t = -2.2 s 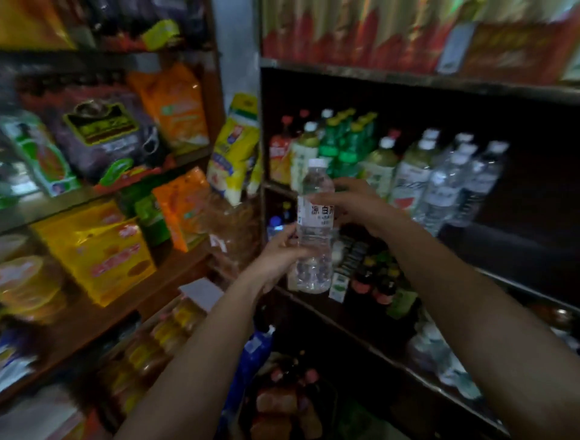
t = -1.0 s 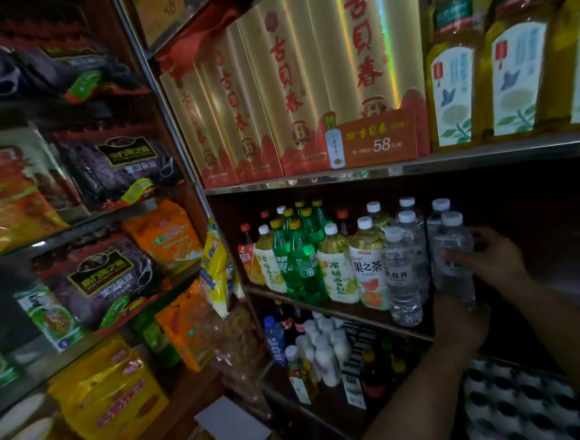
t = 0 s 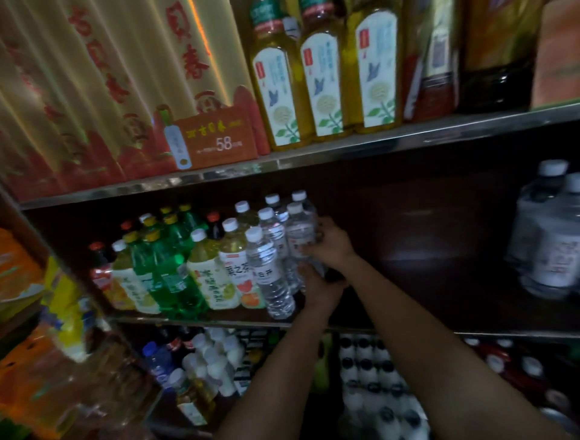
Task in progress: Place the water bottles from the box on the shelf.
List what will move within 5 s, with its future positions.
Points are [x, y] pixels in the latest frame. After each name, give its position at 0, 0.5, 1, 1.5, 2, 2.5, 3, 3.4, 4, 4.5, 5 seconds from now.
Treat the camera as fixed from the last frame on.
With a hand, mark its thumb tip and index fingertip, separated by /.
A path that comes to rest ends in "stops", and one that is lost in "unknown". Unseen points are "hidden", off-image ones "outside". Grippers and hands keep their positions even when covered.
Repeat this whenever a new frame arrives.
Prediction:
clear ribbed water bottle with black lettering: hidden hidden hidden outside outside outside outside outside outside outside [151, 330]
left hand: [351, 278]/[311, 258] [331, 296]/[318, 288] outside outside outside outside outside outside outside outside [194, 379]/[169, 368]
right hand: [298, 248]/[310, 227] [294, 245]/[313, 223] outside/[16, 383] outside outside outside outside outside outside outside [110, 353]/[124, 328]

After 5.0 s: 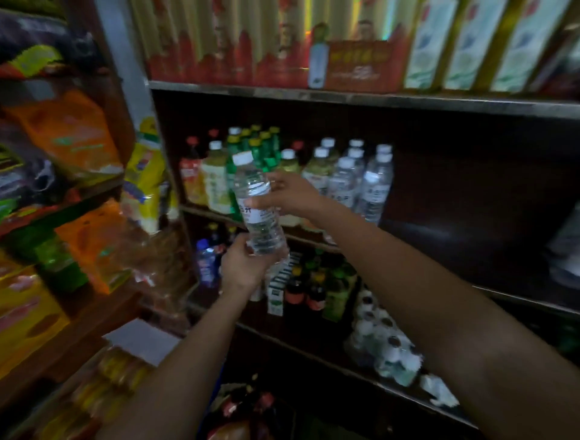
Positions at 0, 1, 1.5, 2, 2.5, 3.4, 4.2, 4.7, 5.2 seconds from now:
clear ribbed water bottle with black lettering: [259, 207] [367, 201] [368, 205] [366, 211] stops
left hand: [288, 248]/[262, 240] [378, 232]/[351, 230] [371, 236]/[364, 241] [329, 242]/[328, 246] [101, 326]/[98, 330] outside outside outside outside
right hand: [249, 204]/[254, 193] [368, 200]/[374, 178] [370, 201]/[385, 183] [337, 193]/[346, 186] [124, 282]/[136, 270] outside outside outside outside

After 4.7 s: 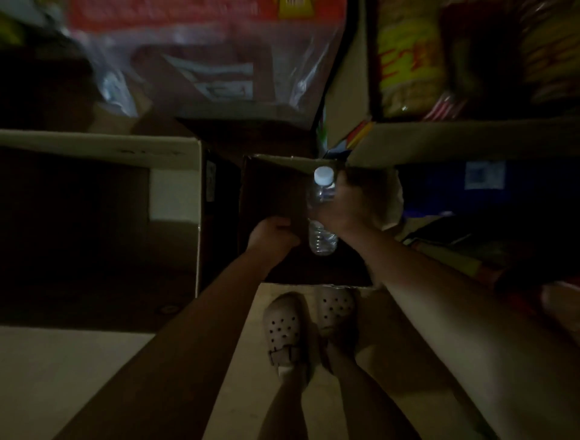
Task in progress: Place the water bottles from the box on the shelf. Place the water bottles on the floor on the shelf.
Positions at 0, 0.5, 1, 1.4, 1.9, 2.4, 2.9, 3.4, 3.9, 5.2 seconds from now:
left hand: [299, 240]/[292, 225] [495, 231]/[489, 62] unknown

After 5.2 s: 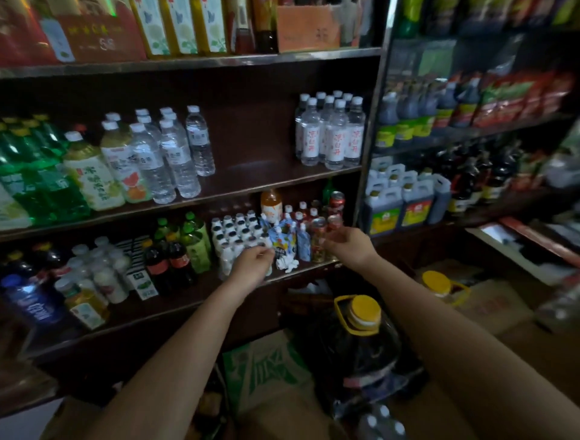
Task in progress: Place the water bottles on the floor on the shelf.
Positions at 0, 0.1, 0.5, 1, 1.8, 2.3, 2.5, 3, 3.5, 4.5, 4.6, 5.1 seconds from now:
water bottle with white and red label: hidden [375, 437] [375, 437] [375, 437] [362, 431] [381, 397] [397, 335] [341, 192] [284, 149] [317, 135] stops
left hand: [272, 248]/[276, 253] [297, 265]/[299, 268] [370, 370]/[371, 370] [352, 430]/[351, 415] [365, 422]/[362, 405] [380, 369]/[380, 359] [397, 298]/[389, 283] [347, 138]/[331, 145] [294, 118]/[286, 122] [327, 113]/[314, 115] [327, 113]/[315, 114] [302, 139]/[295, 129]
right hand: [320, 238]/[325, 244] [347, 260]/[352, 267] [421, 379]/[424, 387] [385, 417]/[390, 423] [385, 418]/[386, 420] [379, 397]/[384, 373] [383, 358]/[387, 331] [330, 239]/[337, 220] [285, 187]/[295, 172] [314, 160]/[322, 157] [314, 159]/[322, 156] [319, 147]/[328, 153]

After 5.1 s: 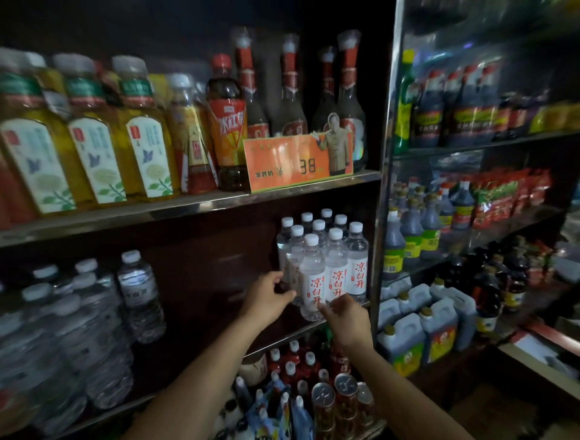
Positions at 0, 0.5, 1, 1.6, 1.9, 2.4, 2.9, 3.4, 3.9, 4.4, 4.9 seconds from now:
water bottle with white and red label: outside outside outside outside outside outside outside outside outside [281, 336] [268, 291]
left hand: [293, 294]/[283, 276] outside/[273, 430] outside outside outside outside outside outside outside [291, 319]/[275, 284] [276, 284]/[269, 264]
right hand: [319, 302]/[331, 306] outside/[378, 428] outside outside outside outside outside outside outside [272, 386]/[295, 349] [263, 321]/[282, 306]

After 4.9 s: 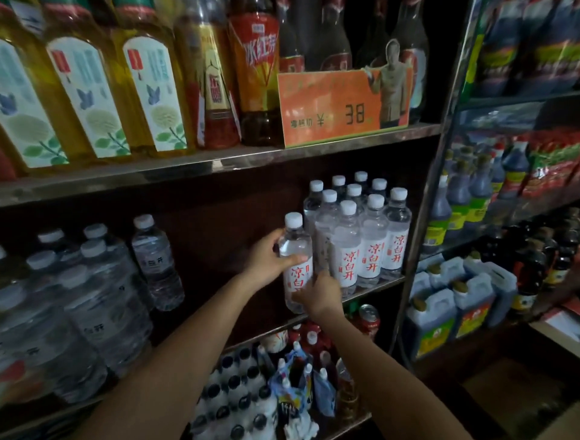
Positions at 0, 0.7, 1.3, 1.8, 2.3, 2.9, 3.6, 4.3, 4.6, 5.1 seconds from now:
water bottle with white and red label: [296, 265] [293, 223] [293, 230] stops
left hand: [307, 259]/[298, 236] [301, 222]/[291, 201] [286, 251]/[276, 241] [390, 429]/[374, 410] outside outside outside outside outside outside
right hand: [290, 296]/[311, 280] [298, 252]/[301, 245] [294, 297]/[307, 305] outside outside outside outside outside outside outside

